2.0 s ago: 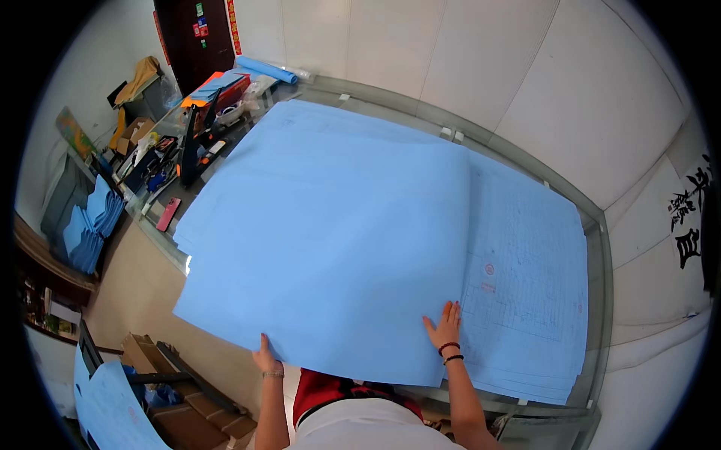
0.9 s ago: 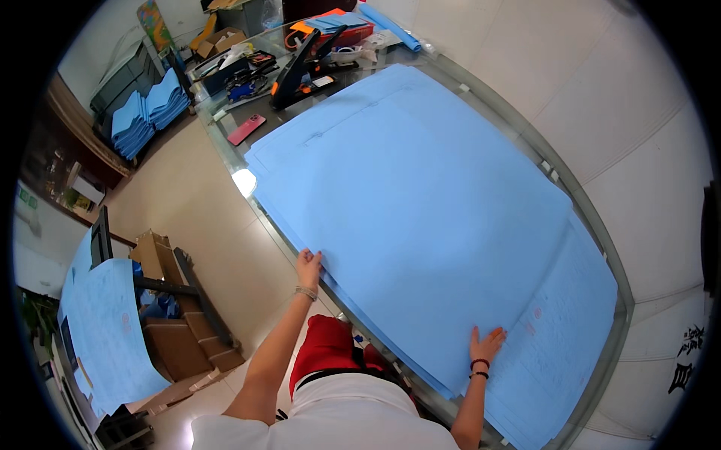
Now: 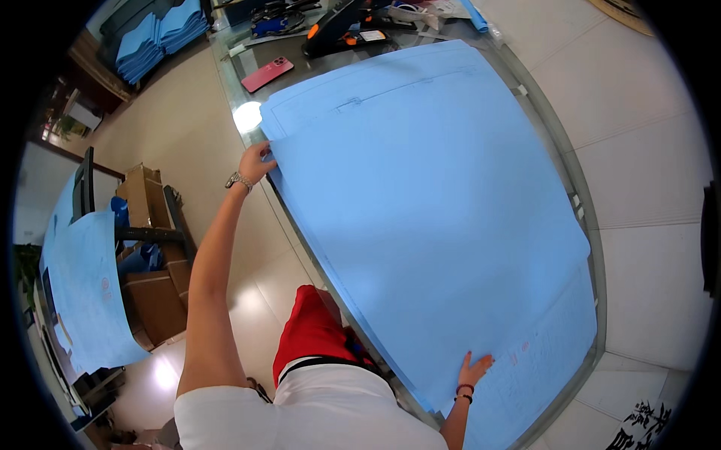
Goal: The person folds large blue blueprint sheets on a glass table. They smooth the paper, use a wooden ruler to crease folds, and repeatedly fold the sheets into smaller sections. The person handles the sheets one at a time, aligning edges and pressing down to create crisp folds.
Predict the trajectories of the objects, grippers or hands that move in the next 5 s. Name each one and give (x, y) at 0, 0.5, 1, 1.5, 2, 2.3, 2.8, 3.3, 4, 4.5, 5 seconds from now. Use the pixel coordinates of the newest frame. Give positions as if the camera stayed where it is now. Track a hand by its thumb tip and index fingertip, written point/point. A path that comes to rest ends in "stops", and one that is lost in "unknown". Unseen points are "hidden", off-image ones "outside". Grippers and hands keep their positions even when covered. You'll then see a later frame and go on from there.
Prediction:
large blue blueprint sheet: (428, 231) (422, 231) (424, 225) (423, 222) (429, 221) (420, 232) (415, 238) (421, 245) (430, 251) (437, 232) (435, 230)
left hand: (276, 160)/(273, 143) (270, 148)/(269, 144) (284, 125)/(282, 126) (272, 97)/(266, 96) (279, 146)/(270, 153) (279, 151)/(271, 158) (276, 154)/(265, 157) (282, 179)/(279, 180) (285, 175)/(283, 175) (285, 178)/(286, 178) (298, 187)/(294, 190)

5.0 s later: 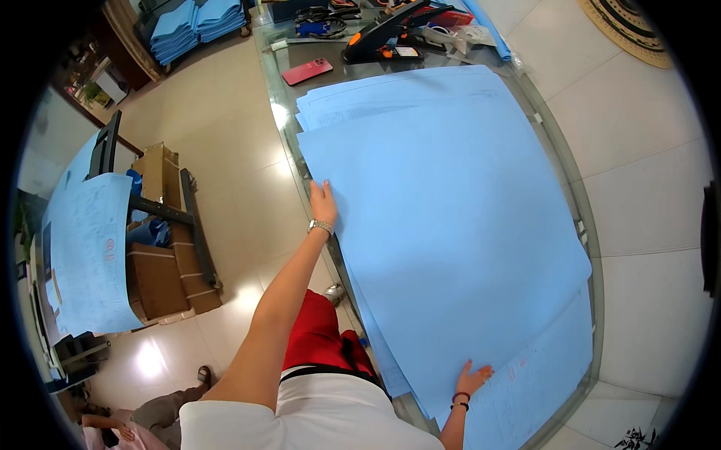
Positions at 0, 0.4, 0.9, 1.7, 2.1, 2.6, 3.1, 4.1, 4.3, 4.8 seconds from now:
large blue blueprint sheet: (451, 236) (446, 238) (432, 251) (445, 241) (446, 242) (448, 240) (443, 237) (446, 241) stops
left hand: (326, 180)/(321, 183) (326, 179)/(321, 182) (426, 260)/(423, 226) (449, 349)/(465, 330) (446, 351)/(461, 331) stops

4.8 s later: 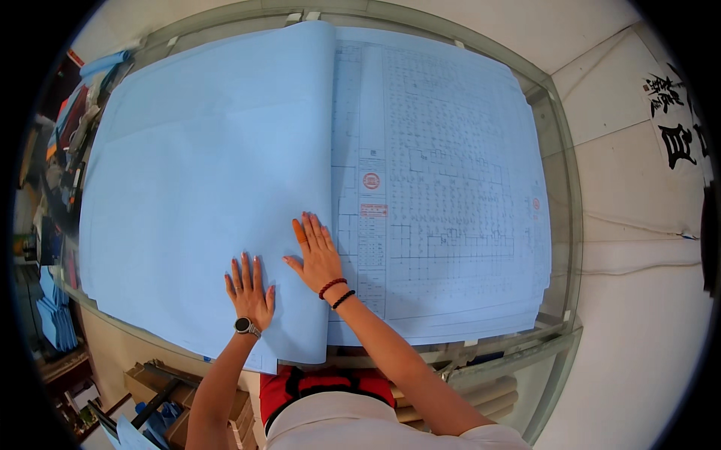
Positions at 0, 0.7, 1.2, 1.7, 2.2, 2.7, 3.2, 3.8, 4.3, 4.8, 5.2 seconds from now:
large blue blueprint sheet: (216, 198) (211, 211) (210, 200) (213, 200) (206, 194) (200, 183) stops
right hand: (286, 255)/(299, 220) (285, 259)/(286, 222) (291, 187)/(298, 152) (308, 79)/(319, 56) (319, 68)/(329, 44) (307, 254)/(301, 217) (319, 308)/(314, 285) (197, 382)/(187, 372) (171, 397)/(159, 396) (132, 386)/(128, 383) (124, 386)/(121, 384)

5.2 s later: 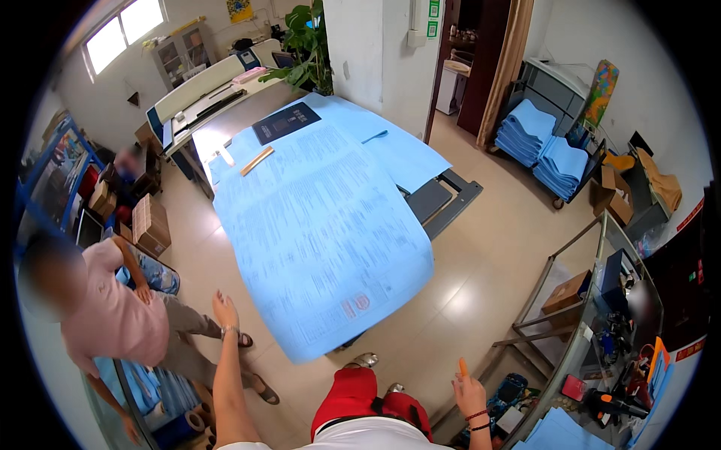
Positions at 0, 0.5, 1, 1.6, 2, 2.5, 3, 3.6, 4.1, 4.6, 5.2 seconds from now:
wooden ruler: (257, 161) (257, 161) (246, 165) (361, 150) outside outside outside outside outside outside outside
left hand: (226, 297)/(216, 290) (262, 195)/(252, 179) (241, 177)/(240, 168) (353, 177)/(357, 171) outside outside outside outside outside outside unknown
right hand: (454, 383)/(459, 375) (429, 392)/(443, 373) (424, 407)/(442, 387) (397, 422)/(416, 412) outside outside outside outside outside outside outside

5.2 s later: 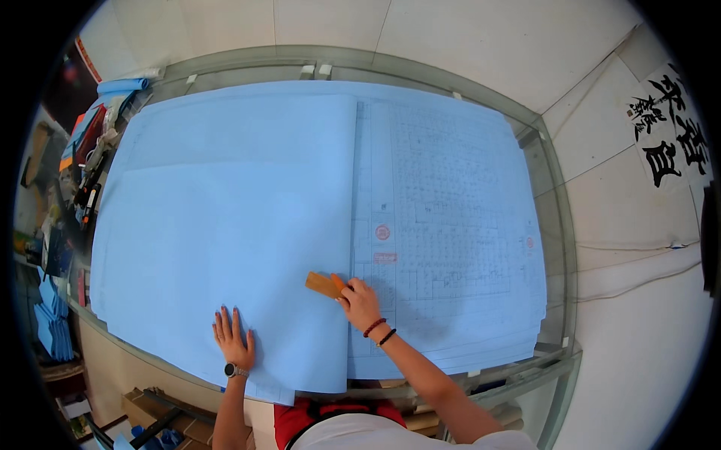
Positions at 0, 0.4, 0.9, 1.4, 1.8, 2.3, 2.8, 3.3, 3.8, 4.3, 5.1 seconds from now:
wooden ruler: (327, 287) (328, 275) (329, 247) (331, 217) (335, 196) (340, 166) (344, 137) (354, 99) (333, 189) (328, 360) (373, 349)
right hand: (339, 297)/(345, 297) (341, 284)/(344, 283) (341, 257)/(346, 257) (342, 229)/(347, 226) (344, 207)/(350, 203) (347, 177)/(352, 175) (350, 146)/(354, 142) (359, 107)/(361, 105) (347, 199)/(349, 197) (345, 366)/(343, 360) (373, 364)/(379, 353)

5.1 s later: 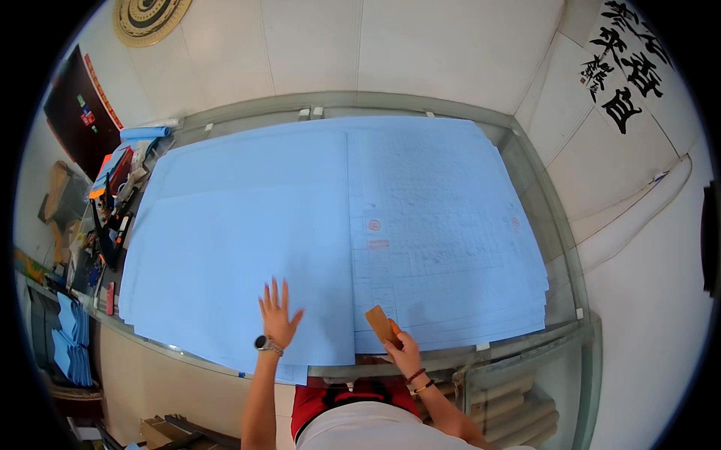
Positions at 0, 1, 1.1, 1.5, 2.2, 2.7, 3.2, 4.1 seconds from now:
wooden ruler: (383, 327) (344, 323) (345, 330) (349, 351) (350, 365) (338, 334) (329, 267) (341, 144)
right hand: (384, 341)/(390, 332) (361, 329)/(361, 327) (364, 336)/(363, 334) (367, 355)/(363, 349) (370, 367)/(356, 357) (356, 336)/(351, 331) (346, 270)/(346, 269) (349, 149)/(350, 147)

